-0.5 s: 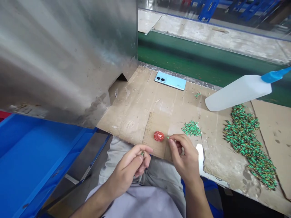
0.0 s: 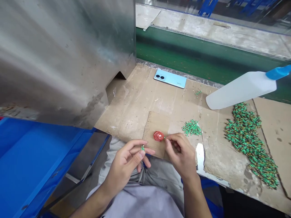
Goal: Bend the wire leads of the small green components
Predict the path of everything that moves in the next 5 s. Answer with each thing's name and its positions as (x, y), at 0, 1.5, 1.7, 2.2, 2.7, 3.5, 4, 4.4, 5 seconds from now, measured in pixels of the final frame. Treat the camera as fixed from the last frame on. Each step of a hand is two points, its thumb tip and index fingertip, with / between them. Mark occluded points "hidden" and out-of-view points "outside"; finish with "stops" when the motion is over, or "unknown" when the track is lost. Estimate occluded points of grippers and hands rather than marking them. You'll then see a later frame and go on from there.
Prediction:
tiny green wire-lead component: (165, 138) hidden hidden (155, 157) (150, 162) (149, 165) (149, 167) (149, 168) (148, 170)
green and gold component: (143, 148) (130, 143) (130, 142) (137, 152) (147, 166) (148, 167) (148, 168) stops
left hand: (145, 149)/(147, 145) (134, 143)/(135, 141) (133, 143)/(134, 140) (139, 151)/(138, 149) (150, 166)/(147, 162) (153, 175)/(148, 165) (152, 174)/(147, 167) (150, 172)/(145, 166) (152, 174)/(145, 172)
right hand: (167, 139)/(166, 142) (146, 150)/(144, 155) (147, 152)/(145, 156) (156, 158)/(155, 163) (151, 162)/(151, 169) (151, 163)/(150, 169) (151, 166)/(150, 173) (151, 166)/(149, 172) (150, 174)/(148, 175)

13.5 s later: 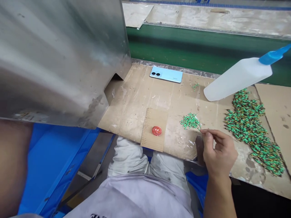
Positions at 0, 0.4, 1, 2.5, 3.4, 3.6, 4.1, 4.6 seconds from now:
tiny green wire-lead component: (200, 130) (189, 139) (164, 159) (162, 133) (162, 132) (162, 132) hidden hidden
green and gold component: hidden hidden hidden (141, 143) (143, 140) (139, 139) (125, 145) (126, 142)
right hand: (206, 133)/(205, 130) (184, 149)/(186, 150) (165, 161)/(164, 158) (164, 134)/(162, 135) (164, 134)/(162, 135) (164, 133)/(162, 135) (149, 145)/(147, 148) (149, 143)/(146, 146)

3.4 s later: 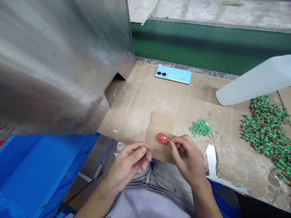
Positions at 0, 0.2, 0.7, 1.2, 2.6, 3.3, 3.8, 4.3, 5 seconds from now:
tiny green wire-lead component: (170, 141) (169, 141) hidden hidden (160, 171) (157, 174) (156, 176) (156, 179) (156, 181)
green and gold component: (148, 152) (143, 150) (127, 156) (129, 152) (154, 171) (156, 177) (156, 180) (156, 182) (157, 183)
bunch of green and gold components: hidden hidden hidden hidden (143, 167) (141, 170) (141, 170) (142, 172) (143, 173)
left hand: (148, 148)/(152, 149) (143, 145)/(143, 146) (132, 147)/(130, 151) (132, 153)/(134, 145) (156, 171)/(154, 165) (156, 178)/(156, 172) (155, 179)/(154, 174) (156, 180)/(153, 177) (158, 180)/(152, 178)
right hand: (171, 143)/(170, 145) (171, 142)/(169, 144) (155, 156)/(152, 159) (154, 152)/(151, 156) (160, 171)/(161, 176) (157, 173)/(157, 179) (156, 175)/(156, 180) (158, 179)/(158, 184) (157, 188)/(156, 186)

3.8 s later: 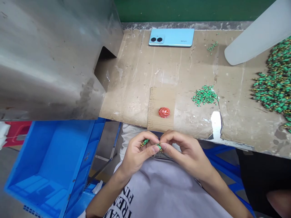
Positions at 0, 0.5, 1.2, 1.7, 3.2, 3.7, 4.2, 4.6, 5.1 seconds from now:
tiny green wire-lead component: (160, 145) (160, 147) (160, 148) (162, 144) (164, 148) (165, 149) (164, 150) (181, 139) hidden
green and gold component: (160, 148) (160, 149) (161, 149) (162, 144) (165, 148) (165, 149) (165, 150) (182, 139) hidden
bunch of green and gold components: (145, 142) (146, 143) (146, 144) (148, 145) (148, 151) (144, 150) (144, 150) (151, 144) (149, 137)
left hand: (159, 147)/(157, 144) (160, 147)/(157, 146) (161, 146)/(155, 147) (161, 147)/(161, 141) (163, 149)/(166, 151) (172, 153)/(154, 149) (163, 147)/(149, 154) (173, 142)/(155, 137) (157, 135)/(154, 130)
right hand: (160, 144)/(160, 148) (162, 147)/(162, 151) (160, 153)/(160, 151) (165, 147)/(162, 148) (171, 154)/(163, 156) (168, 152)/(168, 153) (167, 152)/(166, 151) (185, 141)/(185, 140) (239, 106)/(240, 104)

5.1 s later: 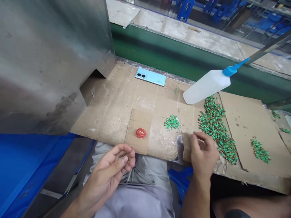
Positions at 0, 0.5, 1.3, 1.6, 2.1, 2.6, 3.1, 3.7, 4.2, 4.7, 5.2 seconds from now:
bunch of green and gold components: (124, 159) (128, 164) (124, 168) (123, 168) (123, 164) (119, 156) (121, 152) (124, 151) (100, 148) (111, 153) (121, 160)
tiny green wire-lead component: hidden hidden (140, 168) (141, 170) (139, 167) (147, 133) (146, 135) (146, 136) (138, 144) (129, 153) (138, 156)
left hand: (132, 156)/(130, 151) (132, 154)/(137, 155) (143, 169)/(139, 171) (146, 174)/(139, 173) (142, 168)/(137, 170) (125, 158)/(123, 155) (123, 153)/(123, 148) (126, 151)/(127, 151) (101, 146)/(102, 145) (112, 150)/(116, 147) (124, 158)/(124, 157)
right hand: (193, 134)/(194, 133) (181, 130)/(180, 132) (142, 171)/(137, 171) (143, 171)/(141, 174) (142, 166)/(141, 171) (150, 136)/(147, 137) (148, 136)/(146, 138) (148, 136)/(147, 139) (132, 151)/(129, 156) (132, 151)/(130, 155) (139, 157)/(138, 161)

